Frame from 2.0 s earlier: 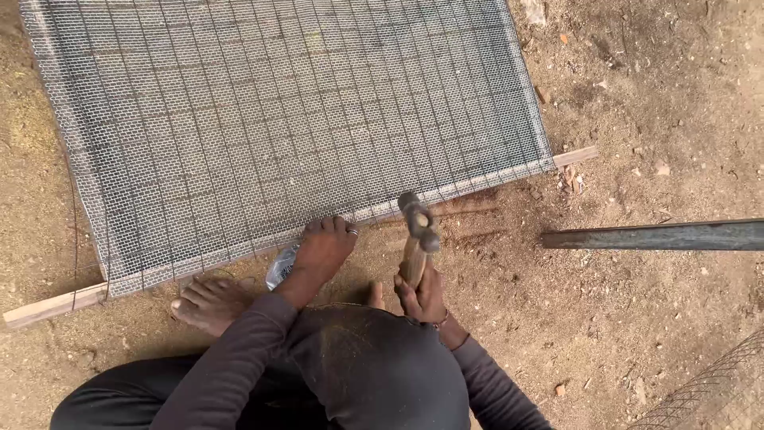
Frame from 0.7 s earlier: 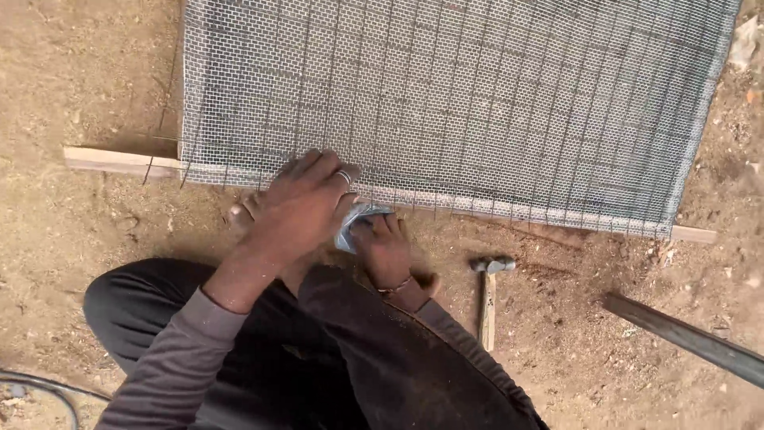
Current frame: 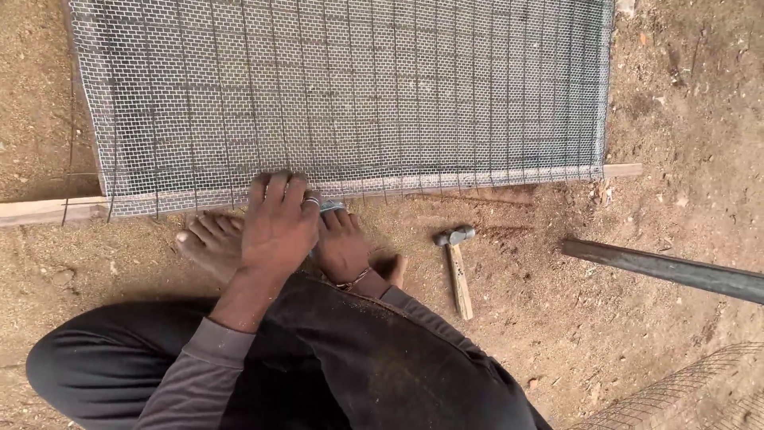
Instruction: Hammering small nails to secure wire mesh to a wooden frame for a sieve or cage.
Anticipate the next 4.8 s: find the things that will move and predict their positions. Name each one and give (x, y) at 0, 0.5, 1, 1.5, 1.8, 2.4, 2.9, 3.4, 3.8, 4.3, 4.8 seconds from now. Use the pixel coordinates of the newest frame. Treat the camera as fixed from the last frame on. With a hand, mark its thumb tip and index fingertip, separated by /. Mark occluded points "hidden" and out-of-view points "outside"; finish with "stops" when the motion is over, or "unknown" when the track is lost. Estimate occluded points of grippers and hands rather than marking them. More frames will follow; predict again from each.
ball-peen hammer with wooden handle: (457, 259) (457, 259) (457, 259) (457, 259) (457, 259) (457, 259) (457, 259) (457, 261) (471, 254) (378, 214) (373, 208)
small metal nail: hidden hidden hidden (354, 203) (340, 192) (336, 187) (338, 186) stops
left hand: (312, 209)/(310, 196) (319, 203)/(322, 185) (324, 198)/(319, 198) (316, 198)/(323, 188) (322, 198)/(329, 186) (331, 192)/(326, 189) (336, 191)/(332, 183) (338, 196)/(333, 190) stops
right hand: (314, 233)/(318, 222) (313, 239)/(320, 227) (321, 248)/(324, 239) (360, 207)/(362, 201) (344, 193)/(345, 186) (342, 195)/(338, 184) (354, 209)/(339, 185) (449, 288)/(470, 274) (463, 293)/(462, 288) (382, 259)/(385, 243) (376, 255)/(383, 246)

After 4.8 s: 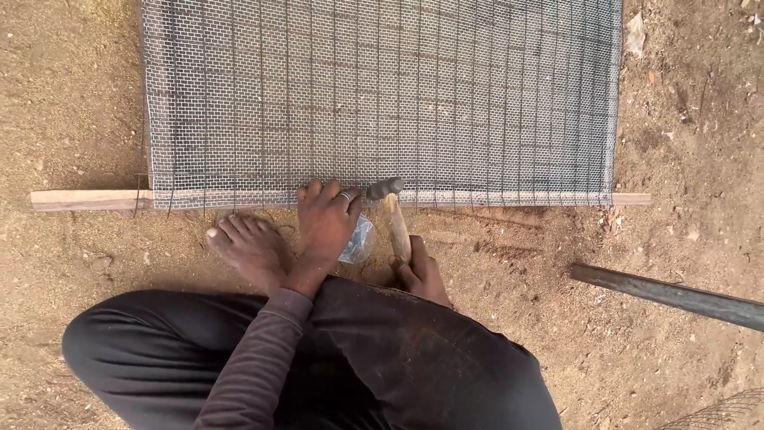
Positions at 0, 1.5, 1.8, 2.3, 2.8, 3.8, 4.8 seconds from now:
ball-peen hammer with wooden handle: (393, 211) (404, 210) (412, 205) (447, 204) (395, 204) (393, 199) (380, 203)
left hand: (359, 200)/(354, 192) (328, 203)/(327, 198) (327, 200)/(328, 190) (330, 204)/(330, 196) (328, 207)/(329, 198) (329, 202)/(330, 192) (330, 205)/(329, 199)
right hand: (391, 257)/(398, 249) (227, 251)/(216, 219) (234, 251)/(221, 219) (229, 229)/(220, 212) (238, 232)/(222, 214) (235, 220)/(220, 205) (238, 224)/(221, 199)

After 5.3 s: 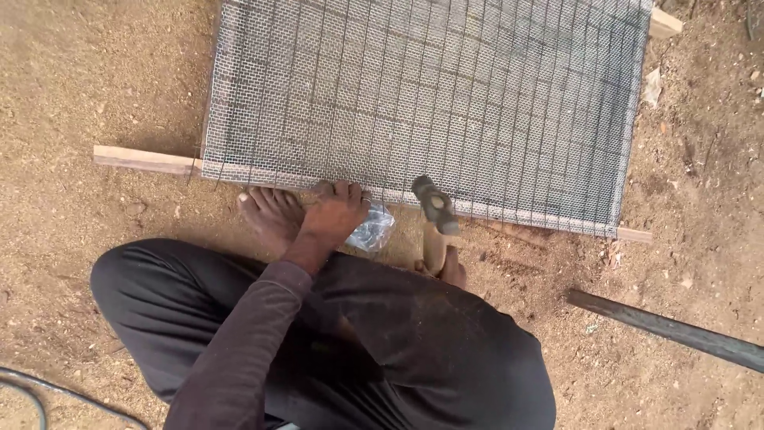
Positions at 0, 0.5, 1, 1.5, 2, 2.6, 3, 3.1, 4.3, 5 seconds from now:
ball-peen hammer with wooden handle: (436, 225) (447, 250) (460, 256) (459, 269) stops
small metal nail: hidden hidden hidden hidden hidden hidden hidden hidden (363, 209) (428, 184)
left hand: (351, 208)/(354, 198) (351, 208)/(353, 199) (321, 205)/(322, 195) (322, 198)/(333, 185) (332, 180)/(344, 164) (291, 165)/(313, 140) (289, 166)/(304, 143) (288, 164)/(303, 143) (308, 174)/(317, 160) (321, 188)/(315, 164)
right hand: (253, 215)/(245, 192) (260, 217)/(249, 195) (431, 283)/(454, 263) (429, 232)/(463, 208) (414, 237)/(423, 226) (363, 226)/(361, 218) (365, 224)/(364, 219) (365, 223)/(366, 222) (365, 212)/(366, 205) (433, 190)/(434, 183)

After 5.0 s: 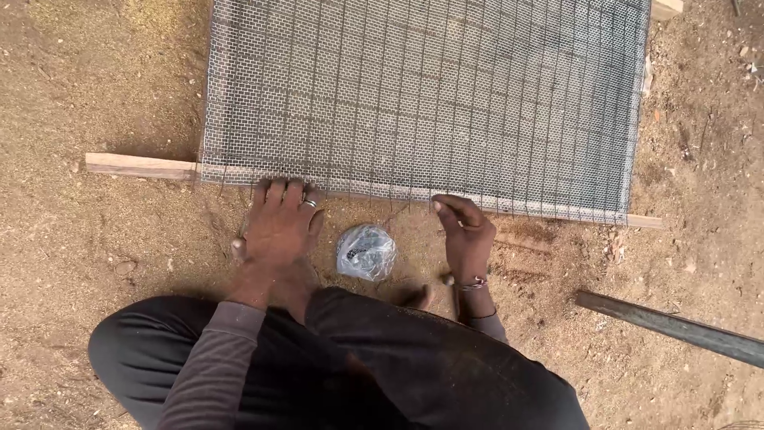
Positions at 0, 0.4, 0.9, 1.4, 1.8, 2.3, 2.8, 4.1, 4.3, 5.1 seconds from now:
ball-peen hammer with wooden handle: (451, 282) (451, 282) (451, 282) (451, 282) (451, 282) (451, 282) (469, 288) (353, 180) (342, 180) (388, 188)
small metal nail: (432, 201) (373, 181) (309, 174) (311, 173) (311, 174) (315, 178) (315, 173) (318, 171) (317, 171) hidden
left hand: (322, 215)/(313, 191) (306, 185)/(309, 168) (302, 180)/(304, 174) (304, 179)/(308, 175) (312, 182)/(308, 178) (316, 180)/(309, 181) (319, 177)/(311, 175) (318, 174)/(310, 172) (317, 175)/(310, 172) (300, 191)/(303, 171)
right hand: (438, 206)/(438, 199) (377, 183)/(376, 178) (317, 172)/(315, 166) (319, 174)/(316, 169) (334, 185)/(315, 174) (426, 271)/(438, 255) (476, 337)/(484, 325) (358, 225)/(362, 226) (353, 223)/(362, 225) (394, 233)/(394, 236)

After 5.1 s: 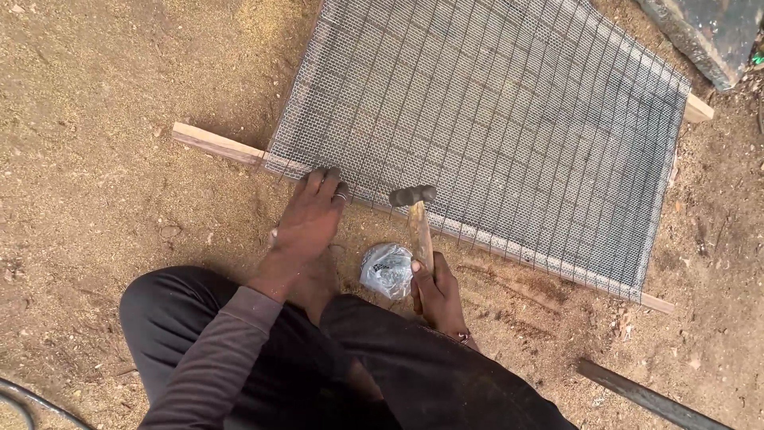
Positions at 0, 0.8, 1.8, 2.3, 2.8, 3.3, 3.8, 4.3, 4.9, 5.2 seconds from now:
ball-peen hammer with wooden handle: (418, 219) (419, 225) (404, 202) (426, 199) (422, 210) (382, 199) (401, 208) (378, 200) (370, 205) (370, 195)
left hand: (334, 207)/(340, 189) (305, 194)/(311, 184) (309, 195)/(314, 187) (307, 193)/(315, 183) (308, 192)/(314, 183) (302, 187)/(313, 176) (308, 190)/(317, 175) (310, 189)/(314, 181) (313, 192)/(317, 183) (311, 189)/(319, 177)
right hand: (416, 260)/(413, 264) (418, 269)/(414, 274) (402, 249)/(400, 246) (414, 248)/(412, 239) (403, 236)/(405, 223) (384, 246)/(385, 242) (396, 245)/(385, 246) (386, 237)/(387, 236) (376, 247)/(385, 241) (381, 235)/(393, 231)

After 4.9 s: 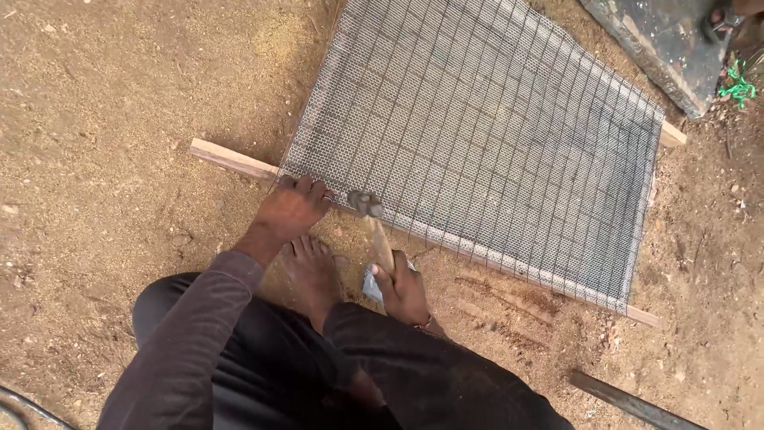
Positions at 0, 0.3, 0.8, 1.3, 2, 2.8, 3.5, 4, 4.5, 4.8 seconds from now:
ball-peen hammer with wooden handle: (375, 226) (373, 216) (364, 214) (378, 233) (458, 316) (470, 312) (475, 315) (469, 310) stops
small metal nail: hidden hidden hidden hidden hidden hidden hidden hidden (279, 213) (275, 148)
left hand: (316, 210)/(319, 202) (313, 207)/(322, 196) (304, 203)/(304, 195) (295, 202)/(303, 192) (359, 295)/(358, 285) (368, 280)/(371, 272) (369, 277)/(373, 269) (366, 273)/(378, 263) (274, 215)/(274, 208) (271, 148)/(272, 143)
right hand: (376, 265)/(385, 259) (381, 254)/(392, 250) (370, 260)/(384, 251) (386, 279)/(389, 268) (451, 345)/(444, 354) (263, 251)/(267, 239) (266, 252)/(267, 238) (271, 255)/(269, 235) (278, 255)/(272, 227) (284, 254)/(269, 231)

